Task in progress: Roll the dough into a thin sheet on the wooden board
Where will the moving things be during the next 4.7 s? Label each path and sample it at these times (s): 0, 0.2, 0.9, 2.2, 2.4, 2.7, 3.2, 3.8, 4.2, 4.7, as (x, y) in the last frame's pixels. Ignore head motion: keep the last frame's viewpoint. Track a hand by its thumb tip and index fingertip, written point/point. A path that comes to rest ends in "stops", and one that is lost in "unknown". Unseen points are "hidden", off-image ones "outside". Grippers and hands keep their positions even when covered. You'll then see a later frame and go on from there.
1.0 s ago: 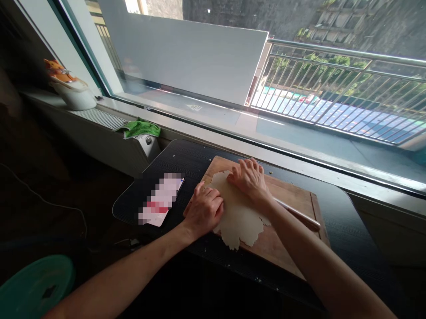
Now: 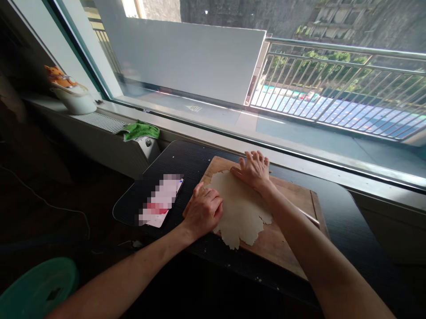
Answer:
pale dough sheet: (240, 210) (239, 215) (234, 205) (235, 210) (234, 211) (232, 205) (235, 213) (234, 216) (235, 216) (236, 213)
wooden rolling pin with label: (278, 196) (270, 206) (262, 185) (279, 183) (291, 190) (286, 193) (278, 196) (269, 199) (271, 196) (271, 193)
left hand: (221, 201)/(223, 206) (221, 201)/(222, 207) (227, 175)/(228, 174) (242, 167)/(236, 171) (250, 169)/(245, 168) (239, 170)/(239, 168) (215, 200)/(219, 197) stops
right hand: (235, 163)/(242, 155) (227, 172)/(231, 163) (258, 185)/(259, 184) (275, 189)/(275, 187) (287, 199)/(285, 196) (281, 199)/(283, 200) unknown

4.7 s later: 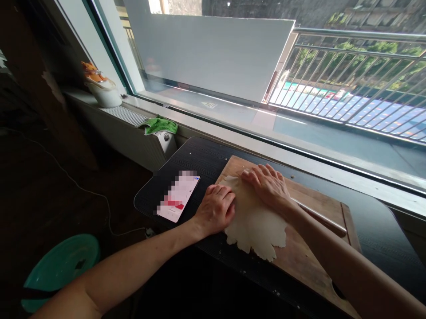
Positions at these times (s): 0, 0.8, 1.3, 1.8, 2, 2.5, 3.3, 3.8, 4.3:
pale dough sheet: (254, 220) (253, 221) (254, 219) (255, 217) (256, 215) (255, 215) (255, 215) (256, 220) (255, 211)
wooden rolling pin with label: (294, 202) (285, 202) (284, 198) (284, 193) (288, 193) (284, 189) (281, 188) (282, 190) (286, 193)
right hand: (250, 172)/(249, 170) (247, 166)/(246, 166) (246, 163)/(245, 166) (249, 159)/(249, 160) (256, 155)/(257, 158) (248, 156)/(251, 159) (244, 155)/(247, 157) (242, 156)/(245, 156) unknown

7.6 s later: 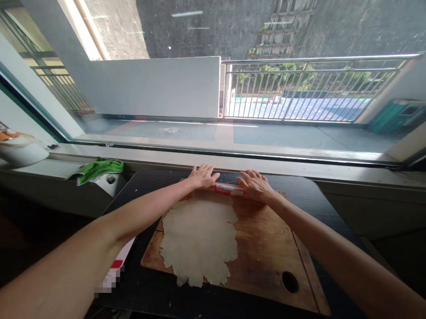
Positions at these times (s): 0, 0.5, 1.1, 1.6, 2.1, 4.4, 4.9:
pale dough sheet: (199, 237) (199, 237) (199, 237) (199, 237) (199, 237) (203, 233) (209, 230)
wooden rolling pin with label: (238, 191) (237, 191) (233, 194) (232, 194) (231, 193) (268, 214) (270, 216)
left hand: (218, 175)/(215, 171) (217, 172)/(215, 167) (215, 180)/(214, 174) (214, 179)/(213, 172) (213, 177)/(212, 172) (203, 181)/(200, 178) unknown
right hand: (238, 180)/(239, 176) (237, 179)/(240, 170) (234, 191)/(235, 180) (233, 190)/(235, 180) (231, 188)/(233, 179) (285, 229)/(280, 223) (281, 229)/(280, 224)

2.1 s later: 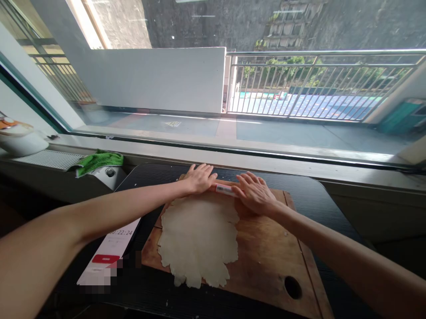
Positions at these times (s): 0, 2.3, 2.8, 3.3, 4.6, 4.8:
pale dough sheet: (200, 237) (204, 229) (210, 227) (217, 225) (214, 228) (216, 229)
wooden rolling pin with label: (234, 191) (272, 214) (274, 217) (273, 215) (273, 215) (263, 221)
left hand: (215, 174)/(214, 168) (205, 177)/(202, 175) unknown
right hand: (234, 186)/(236, 177) (290, 232)/(284, 225) (285, 231)/(284, 226) (284, 231)/(283, 223) (285, 231)/(283, 224) (276, 234)/(273, 228)

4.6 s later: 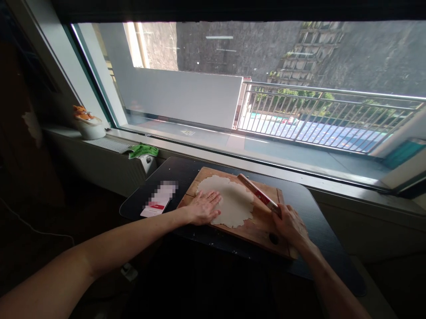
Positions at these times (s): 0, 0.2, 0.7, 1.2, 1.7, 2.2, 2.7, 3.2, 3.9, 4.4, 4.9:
wooden rolling pin with label: (268, 201) (260, 204) (239, 201) (242, 189) (239, 190) (240, 191) (239, 188) (239, 187) (237, 195) stops
left hand: (220, 210)/(221, 197) (216, 199)/(214, 186) (221, 171)/(219, 173) (229, 172)/(226, 172) (229, 174)/(227, 167) (226, 170)/(225, 164) (226, 167)/(226, 161) (225, 169)/(224, 163) (223, 186)/(226, 178) (223, 182)/(226, 176) (224, 182)/(226, 176)
right hand: (275, 211)/(274, 209) (268, 212)/(267, 210) (246, 202)/(246, 205) (247, 179)/(247, 177) (238, 183)/(240, 176) (243, 178)/(244, 172) (244, 176)/(245, 171) (240, 175)/(242, 170) (237, 192)/(237, 185) (237, 189)/(237, 183) (237, 188)/(237, 182)

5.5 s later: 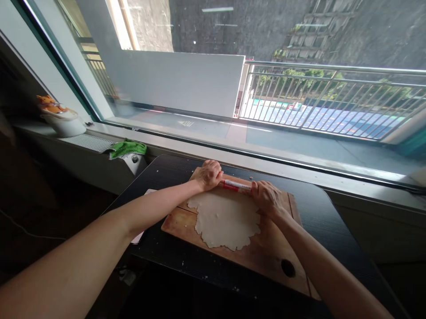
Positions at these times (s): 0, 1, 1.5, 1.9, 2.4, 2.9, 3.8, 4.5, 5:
pale dough sheet: (226, 217) (226, 217) (226, 217) (226, 217) (226, 217) (226, 217) (212, 215) stops
wooden rolling pin with label: (241, 188) (247, 217) (247, 215) (245, 207) (245, 208) (263, 209) (254, 211) (256, 202) (265, 213)
left hand: (221, 172)/(220, 174) (229, 199)/(234, 190) (230, 205)/(234, 192) (231, 192)/(234, 182) (231, 192)/(234, 183) (198, 191)/(204, 188) (201, 220)/(208, 210) stops
right hand: (256, 184)/(255, 193) (244, 201)/(243, 196) (244, 205)/(245, 197) (244, 194)/(245, 188) (245, 193)/(244, 190) (268, 193)/(268, 201) (211, 195)/(216, 184) (217, 182)/(221, 180) (221, 188)/(221, 187)

